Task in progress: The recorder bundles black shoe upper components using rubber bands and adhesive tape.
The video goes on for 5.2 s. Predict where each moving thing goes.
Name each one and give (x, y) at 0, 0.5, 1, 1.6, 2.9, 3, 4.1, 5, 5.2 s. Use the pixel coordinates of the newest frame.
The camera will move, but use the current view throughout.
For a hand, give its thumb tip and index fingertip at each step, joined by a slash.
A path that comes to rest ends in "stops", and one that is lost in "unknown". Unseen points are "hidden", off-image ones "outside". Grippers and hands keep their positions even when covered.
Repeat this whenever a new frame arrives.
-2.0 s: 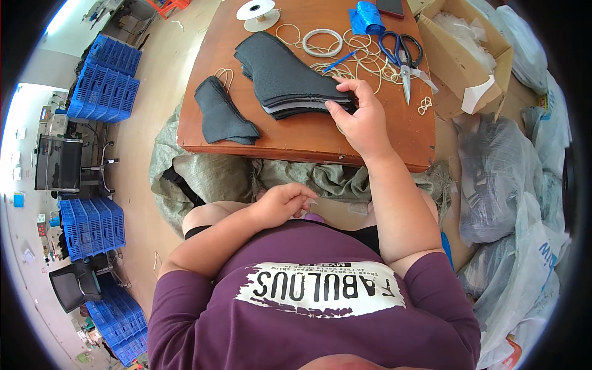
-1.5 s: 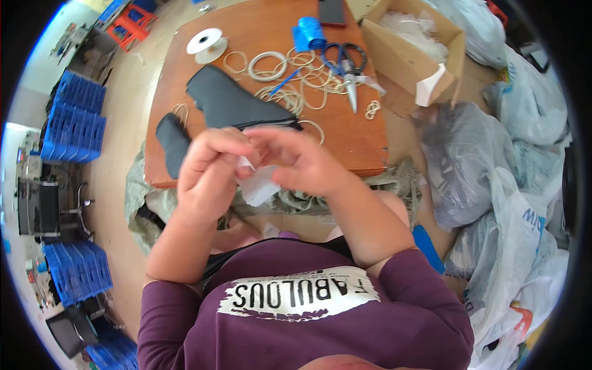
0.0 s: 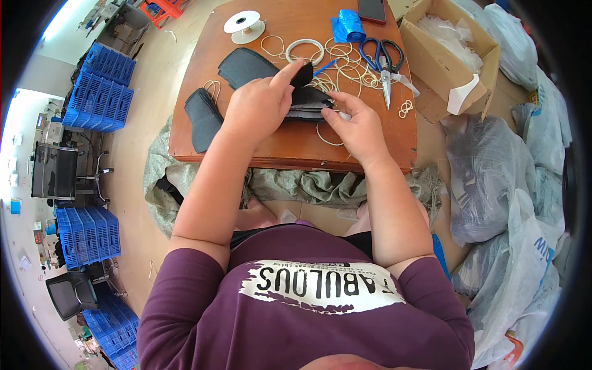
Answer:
black shoe upper piece: (254, 70) (252, 69) (193, 81) (201, 118) (202, 124) stops
wad of translucent backing film: (344, 116) (348, 109) (337, 115) (335, 111) (340, 113) (340, 114) (332, 114) (319, 160) (351, 128)
translucent backing film sheet: hidden hidden (252, 78) (252, 78) (252, 78) (252, 78) (247, 77) (253, 159) (325, 104)
left hand: (285, 90)/(294, 78) (297, 96)/(298, 83) (157, 81)/(161, 80) (207, 152)/(214, 142) (293, 116)/(297, 108) (294, 116)/(297, 108) (224, 70)/(228, 72) (287, 118)/(290, 104) (293, 99)/(294, 88)
right hand: (323, 113)/(328, 99) (327, 103)/(330, 94) (318, 113)/(322, 104) (316, 109)/(321, 100) (321, 117)/(325, 104) (321, 117)/(325, 104) (313, 114)/(320, 101) (322, 125)/(304, 131) (354, 111)/(363, 120)

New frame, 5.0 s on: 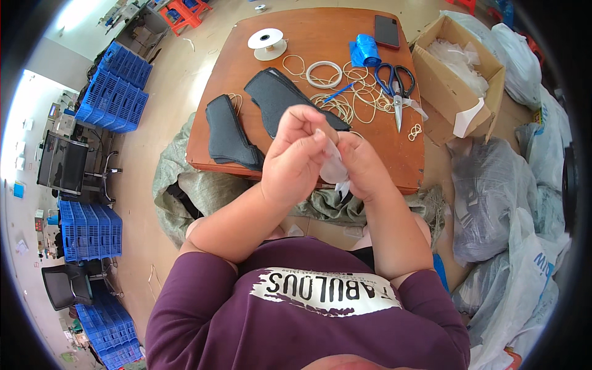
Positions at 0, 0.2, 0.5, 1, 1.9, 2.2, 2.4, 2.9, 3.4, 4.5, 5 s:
black shoe upper piece: (276, 97) (276, 97) (276, 97) (280, 87) (148, 82) (224, 127) (228, 126) (225, 133) stops
wad of translucent backing film: (338, 176) (367, 149) (385, 140) (356, 139) (357, 137) (354, 136) (359, 137) (358, 136) (357, 138) stops
translucent backing film sheet: (332, 163) (363, 128) (394, 141) hidden hidden hidden hidden hidden hidden hidden hidden
left hand: (315, 135)/(318, 124) (317, 119)/(318, 108) (327, 134)/(332, 108) (311, 101)/(308, 102) (141, 84)/(143, 74) (239, 159)/(248, 142) (238, 160)/(250, 142) (321, 133)/(326, 124) (321, 142)/(318, 135) (315, 137)/(318, 131) (316, 132)/(317, 127)
right hand: (343, 144)/(325, 149) (372, 133)/(378, 142) (398, 125)/(406, 117) (339, 135)/(343, 124) stops

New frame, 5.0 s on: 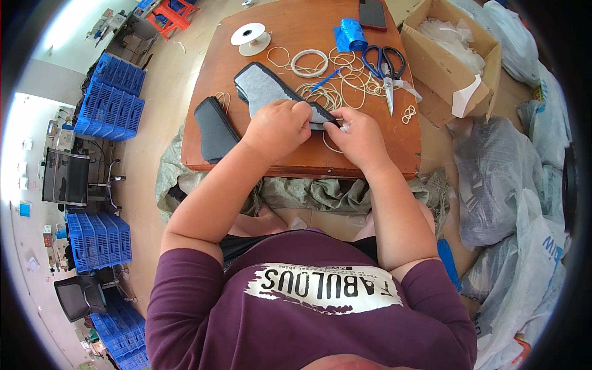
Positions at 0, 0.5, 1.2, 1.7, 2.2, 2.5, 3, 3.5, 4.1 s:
wad of translucent backing film: (345, 128) (342, 128) (344, 125) (335, 132) hidden hidden hidden (358, 125) hidden
left hand: (303, 123)/(303, 118) (295, 112)/(290, 107) (308, 132)/(300, 121) (279, 143)/(275, 138) (290, 136)/(294, 114) (295, 137)/(298, 112) (296, 136)/(298, 111) (294, 133)/(298, 111) (292, 132)/(296, 111)
right hand: (327, 126)/(332, 116) (325, 125)/(330, 115) (325, 124)/(331, 117) (329, 126)/(329, 124) (336, 133)/(340, 136) (341, 132)/(343, 133) (346, 114)/(342, 105) (342, 133)/(348, 125) (340, 131)/(342, 130)

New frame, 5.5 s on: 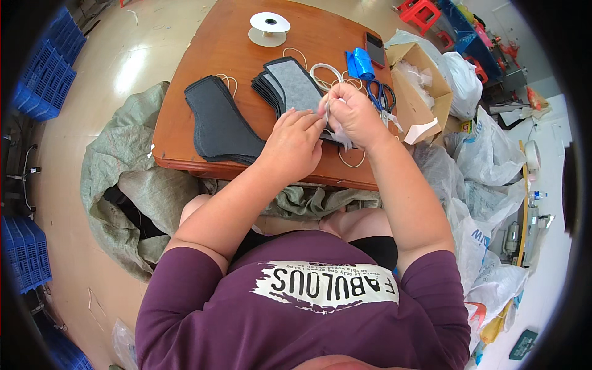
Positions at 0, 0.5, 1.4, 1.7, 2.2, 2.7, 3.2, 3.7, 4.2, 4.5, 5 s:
black shoe upper piece: (297, 89) (322, 97) (316, 110) (316, 110) (343, 113) (331, 117) (339, 98) (333, 98) (336, 103) (332, 94) (326, 95)
wad of translucent backing film: (340, 135) (321, 137) (316, 166) (373, 185) (366, 183) (354, 180) (353, 183) (354, 182) stops
translucent backing film sheet: (302, 93) (321, 93) (312, 165) (373, 184) hidden hidden hidden hidden hidden hidden hidden
left hand: (315, 142)/(324, 121) (300, 127)/(304, 100) (315, 168)/(326, 141) (297, 166)/(324, 145) (283, 116)/(311, 95) (287, 126)/(301, 101) (324, 136)/(331, 113) (323, 118)/(331, 106) (333, 138)/(338, 121) (334, 119)/(341, 107) (329, 135)/(343, 122)
right hand: (326, 102)/(329, 105) (301, 132)/(300, 122) (325, 134)/(312, 122) (381, 162)/(385, 166) (388, 151)/(373, 153) (363, 149)/(352, 129) (357, 155)/(342, 133) (361, 153)/(344, 132) stops

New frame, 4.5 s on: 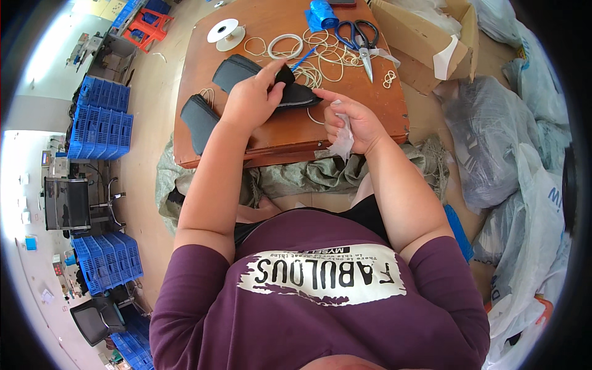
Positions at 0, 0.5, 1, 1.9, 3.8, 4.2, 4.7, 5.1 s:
black shoe upper piece: (240, 72) (239, 76) (238, 75) (138, 97) (194, 124) stops
wad of translucent backing film: (342, 140) (343, 141) (342, 141) (344, 139) (344, 125) (335, 82) (331, 79) (332, 76)
thin white tape roll: (285, 46) (285, 46) (285, 46) (285, 46) (286, 45) (275, 36) (270, 94) (272, 135)
left hand: (283, 86)/(287, 71) (287, 102)/(297, 83) (291, 99)/(299, 78) (117, 104)/(108, 102) (284, 58)/(282, 55) (274, 53)/(272, 51) (267, 124)/(269, 112) (266, 168)/(266, 160)
right hand: (334, 104)/(313, 91) (333, 106)/(312, 93) (331, 108)/(310, 94) (335, 103)/(314, 92) (351, 87)/(342, 82) (347, 102)/(349, 67) (344, 103)/(347, 91) (334, 110)/(332, 63)

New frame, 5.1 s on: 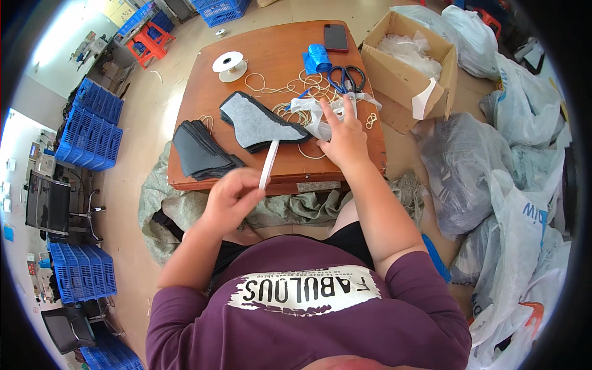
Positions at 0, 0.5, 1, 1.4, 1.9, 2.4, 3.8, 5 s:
wad of translucent backing film: (322, 116) (314, 114) (339, 107) (413, 76) (402, 49) hidden hidden hidden
thin white tape roll: (269, 165) (263, 202) (269, 197) (273, 198) (273, 199) (257, 189) (302, 169) (329, 188)
left hand: (261, 193)/(262, 186) (262, 225)/(263, 220) (270, 221)/(269, 214) (267, 221)/(268, 215) (268, 221)/(269, 217) (252, 212)/(258, 206) (283, 187)/(286, 177) (297, 183)/(298, 179)
right hand: (322, 147)/(324, 104) (322, 149)/(317, 116) (344, 116)/(350, 115) (418, 71)/(418, 68) (414, 76)/(412, 77) (306, 190)/(297, 194) (325, 158)/(295, 155) (295, 191)/(296, 165)

